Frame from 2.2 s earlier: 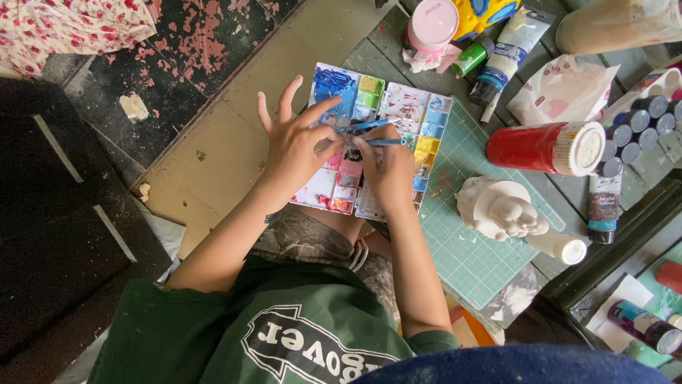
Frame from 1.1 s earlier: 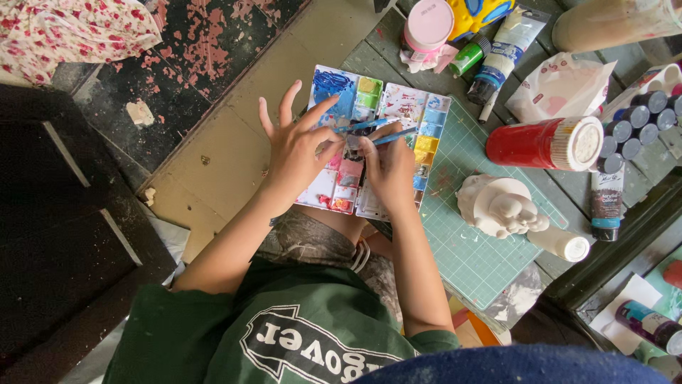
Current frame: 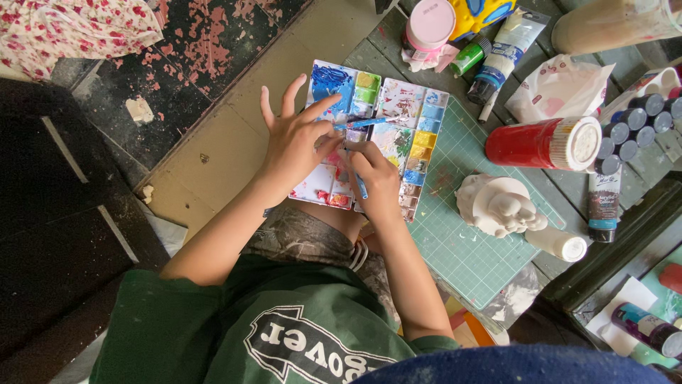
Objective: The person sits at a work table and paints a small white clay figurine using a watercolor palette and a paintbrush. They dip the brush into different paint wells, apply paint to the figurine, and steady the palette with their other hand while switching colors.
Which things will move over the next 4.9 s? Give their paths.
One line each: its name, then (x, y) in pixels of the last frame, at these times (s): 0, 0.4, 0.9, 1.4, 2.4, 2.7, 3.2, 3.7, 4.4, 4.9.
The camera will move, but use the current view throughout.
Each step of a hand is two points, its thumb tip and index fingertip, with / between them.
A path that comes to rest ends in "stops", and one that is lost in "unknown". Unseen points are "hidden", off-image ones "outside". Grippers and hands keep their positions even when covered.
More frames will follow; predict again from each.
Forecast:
blue paintbrush with white tip: (365, 123) (356, 86) stops
blue paintbrush with dark tip: (357, 177) (400, 157) (408, 157) (408, 155) (401, 151) stops
left hand: (336, 140)/(325, 143) (338, 140)/(325, 145) (342, 133)/(347, 121) (342, 128)/(338, 126) (337, 132)/(346, 122) (334, 133)/(336, 126) (320, 142)/(324, 136) (331, 161)/(343, 149) (346, 142)/(357, 132) (349, 149)/(356, 138)
right hand: (346, 158)/(353, 162) (379, 140)/(386, 148) (385, 138)/(394, 146) (384, 137)/(393, 145) stops

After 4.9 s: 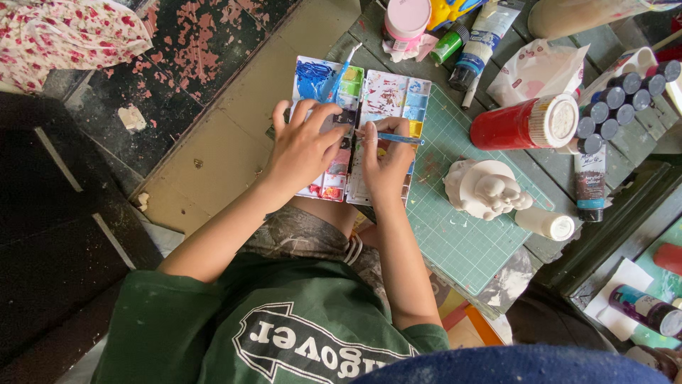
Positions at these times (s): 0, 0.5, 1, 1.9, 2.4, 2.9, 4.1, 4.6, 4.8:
white folding paint palette: (355, 132) (355, 132) (355, 132) (351, 136) (351, 137) (351, 140) (332, 142) (350, 136) (364, 142)
blue paintbrush with white tip: (340, 77) (343, 85) (392, 145) (479, 255) (471, 246) stops
blue paintbrush with dark tip: (390, 137) (394, 138) (433, 189) (483, 254) (502, 256) (509, 268) (416, 218) (424, 223) (408, 231)
left hand: (338, 140)/(344, 129) (323, 113)/(317, 107) (364, 179)/(361, 170) (333, 80)/(349, 79) (344, 82)/(353, 84) (356, 97)/(352, 85) (257, 92)/(267, 88) (284, 153)/(280, 154) (303, 175)/(308, 181)
right hand: (369, 124)/(379, 130) (371, 124)/(380, 130) (413, 184)/(415, 171) (467, 262)/(470, 268) (483, 257)/(489, 247) (494, 263)/(497, 253) (400, 199)/(408, 199) (408, 205)/(414, 205) (390, 216)/(398, 213)

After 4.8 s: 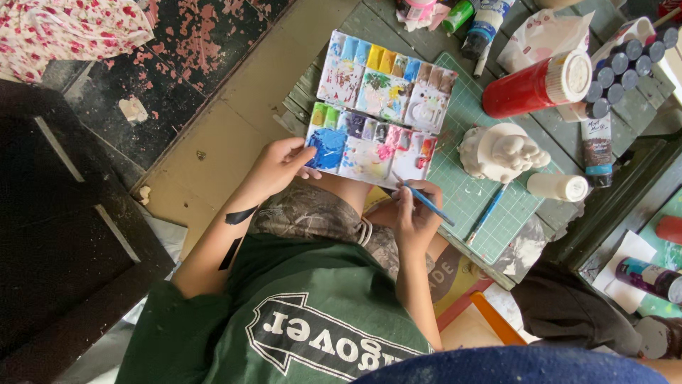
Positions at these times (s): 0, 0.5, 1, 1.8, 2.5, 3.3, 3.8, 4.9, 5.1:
blue paintbrush with dark tip: (424, 201) (376, 175) (375, 160) (365, 182) (393, 169) (376, 176) (374, 174) (346, 184) (342, 179)
left hand: (319, 147)/(323, 154) (320, 165)/(325, 140) (332, 181)/(312, 125) (334, 182)/(312, 126) (329, 176)/(326, 171) (314, 151)/(309, 143) (315, 169)/(312, 169) (314, 155)/(312, 144) (320, 152)/(320, 146)
right hand: (405, 187)/(413, 184) (356, 177)/(358, 172) (361, 171)/(357, 168) (347, 179)/(351, 176) (373, 159)/(373, 154) (357, 157)/(350, 151) (358, 159)/(356, 154) (330, 170)/(327, 163) (324, 166)/(321, 162)

